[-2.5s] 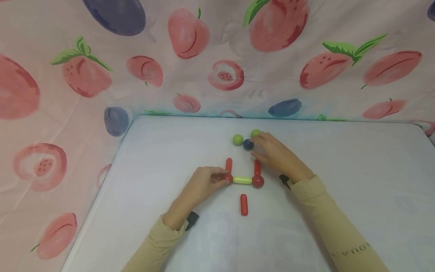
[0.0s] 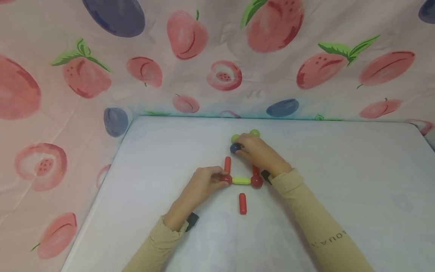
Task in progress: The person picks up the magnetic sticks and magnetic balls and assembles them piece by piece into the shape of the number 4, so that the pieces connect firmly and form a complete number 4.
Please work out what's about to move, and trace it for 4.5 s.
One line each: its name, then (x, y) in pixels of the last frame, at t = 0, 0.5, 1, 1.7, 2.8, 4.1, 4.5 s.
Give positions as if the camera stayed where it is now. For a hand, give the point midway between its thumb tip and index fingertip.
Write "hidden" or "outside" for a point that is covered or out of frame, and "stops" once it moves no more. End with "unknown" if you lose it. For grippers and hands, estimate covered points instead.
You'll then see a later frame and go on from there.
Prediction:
left hand: (230, 181) (230, 180) (230, 180) (230, 180) (231, 179) (243, 180) (251, 178)
right hand: (236, 149) (232, 151) (231, 154) (232, 154) (244, 145) (253, 138) (254, 138)

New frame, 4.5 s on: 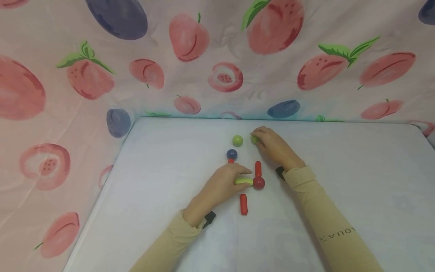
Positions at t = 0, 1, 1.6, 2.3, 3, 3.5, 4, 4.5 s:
green magnetic ball: (255, 139) hidden (257, 141) (258, 146) (259, 153) stops
left hand: (252, 179) (260, 183) stops

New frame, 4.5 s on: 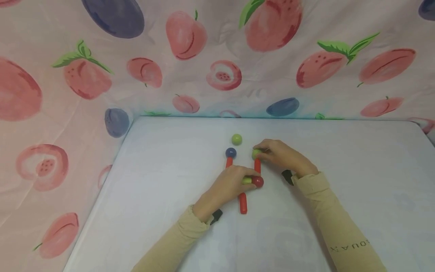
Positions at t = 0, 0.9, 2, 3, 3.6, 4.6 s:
right hand: (256, 155) (256, 154) (257, 158) (261, 182) (253, 196) (245, 205)

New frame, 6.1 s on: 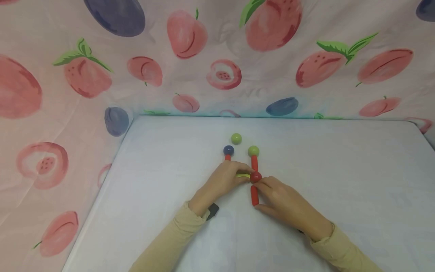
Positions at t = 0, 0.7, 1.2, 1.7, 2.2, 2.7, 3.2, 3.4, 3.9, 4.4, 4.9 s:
right hand: (256, 195) (258, 194) (258, 194) (258, 194) (258, 194) (261, 186) (262, 173) (262, 169) (257, 160) (251, 153) (245, 146)

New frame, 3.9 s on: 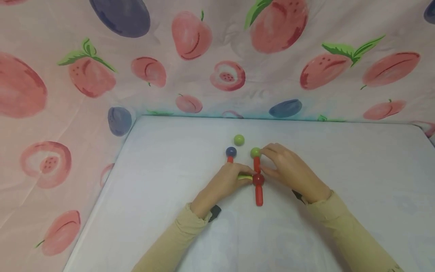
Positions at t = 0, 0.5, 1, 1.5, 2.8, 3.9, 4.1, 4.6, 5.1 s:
green magnetic ball: (239, 140) (239, 140) (239, 140) (239, 140) (240, 145) (244, 145) (248, 145) (256, 149) (265, 155)
right hand: (260, 162) (254, 155) (248, 147) (244, 144) (241, 147) (246, 147) (249, 147) (256, 152) (264, 158)

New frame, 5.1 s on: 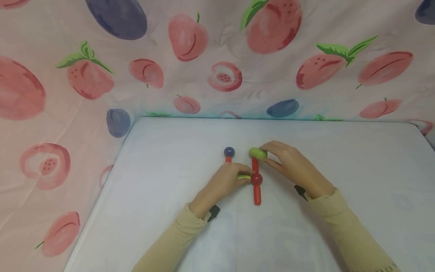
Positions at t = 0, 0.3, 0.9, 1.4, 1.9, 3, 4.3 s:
green magnetic ball: (262, 154) (266, 158) (272, 169) (276, 179) (276, 185) (272, 198) (265, 211)
left hand: (254, 179) (255, 178) (258, 181) (260, 187) stops
right hand: (262, 158) (267, 161) (273, 172) (277, 181) (278, 187) (272, 200) (266, 213)

